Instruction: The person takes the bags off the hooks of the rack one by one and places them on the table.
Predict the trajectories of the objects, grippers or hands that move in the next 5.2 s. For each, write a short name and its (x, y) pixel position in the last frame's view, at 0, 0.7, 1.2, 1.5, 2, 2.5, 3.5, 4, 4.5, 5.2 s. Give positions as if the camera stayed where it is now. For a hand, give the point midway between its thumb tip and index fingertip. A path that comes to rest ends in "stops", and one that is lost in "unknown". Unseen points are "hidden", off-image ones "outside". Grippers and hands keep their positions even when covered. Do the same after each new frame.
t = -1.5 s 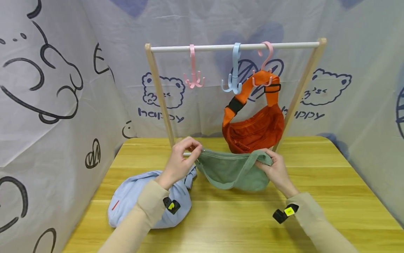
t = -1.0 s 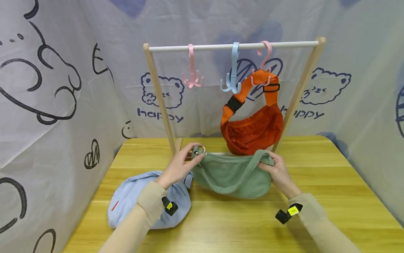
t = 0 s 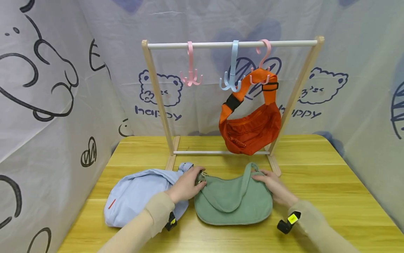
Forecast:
orange waist bag: (251, 131) (251, 131) (251, 131) (251, 131) (251, 131) (251, 131) (254, 132) (250, 132) (249, 134) (249, 140)
left hand: (204, 172) (188, 180) (184, 185) (182, 186) (183, 185) (202, 147) (244, 97) (246, 85) (243, 81) (249, 85)
right hand: (247, 171) (254, 177) (253, 179) (250, 178) (250, 177) (260, 143) (271, 76) (262, 78) stops

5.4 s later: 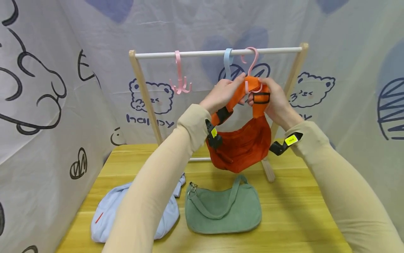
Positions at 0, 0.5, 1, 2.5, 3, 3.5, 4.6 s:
orange waist bag: (240, 146) (239, 148) (239, 146) (245, 143) (244, 141) (244, 149) (244, 168)
pink multi-prong hook: (251, 70) (250, 69) (248, 70) (241, 68) (241, 68) (240, 69) (238, 71)
left hand: (240, 89) (243, 89) (241, 86) (235, 85) (236, 86) (237, 93) (220, 138)
right hand: (250, 85) (253, 78) (249, 81) (243, 83) (242, 84) (242, 92) (247, 113)

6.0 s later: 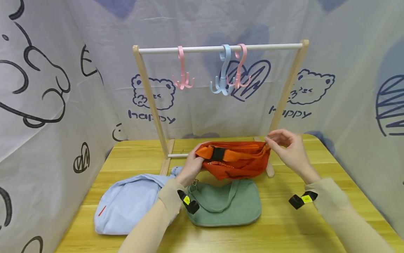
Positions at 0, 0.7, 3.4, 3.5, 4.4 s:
orange waist bag: (234, 161) (240, 164) hidden hidden (297, 191)
left hand: (208, 146) (211, 148) (231, 201) (229, 201) (224, 201)
right hand: (262, 138) (269, 146) unknown

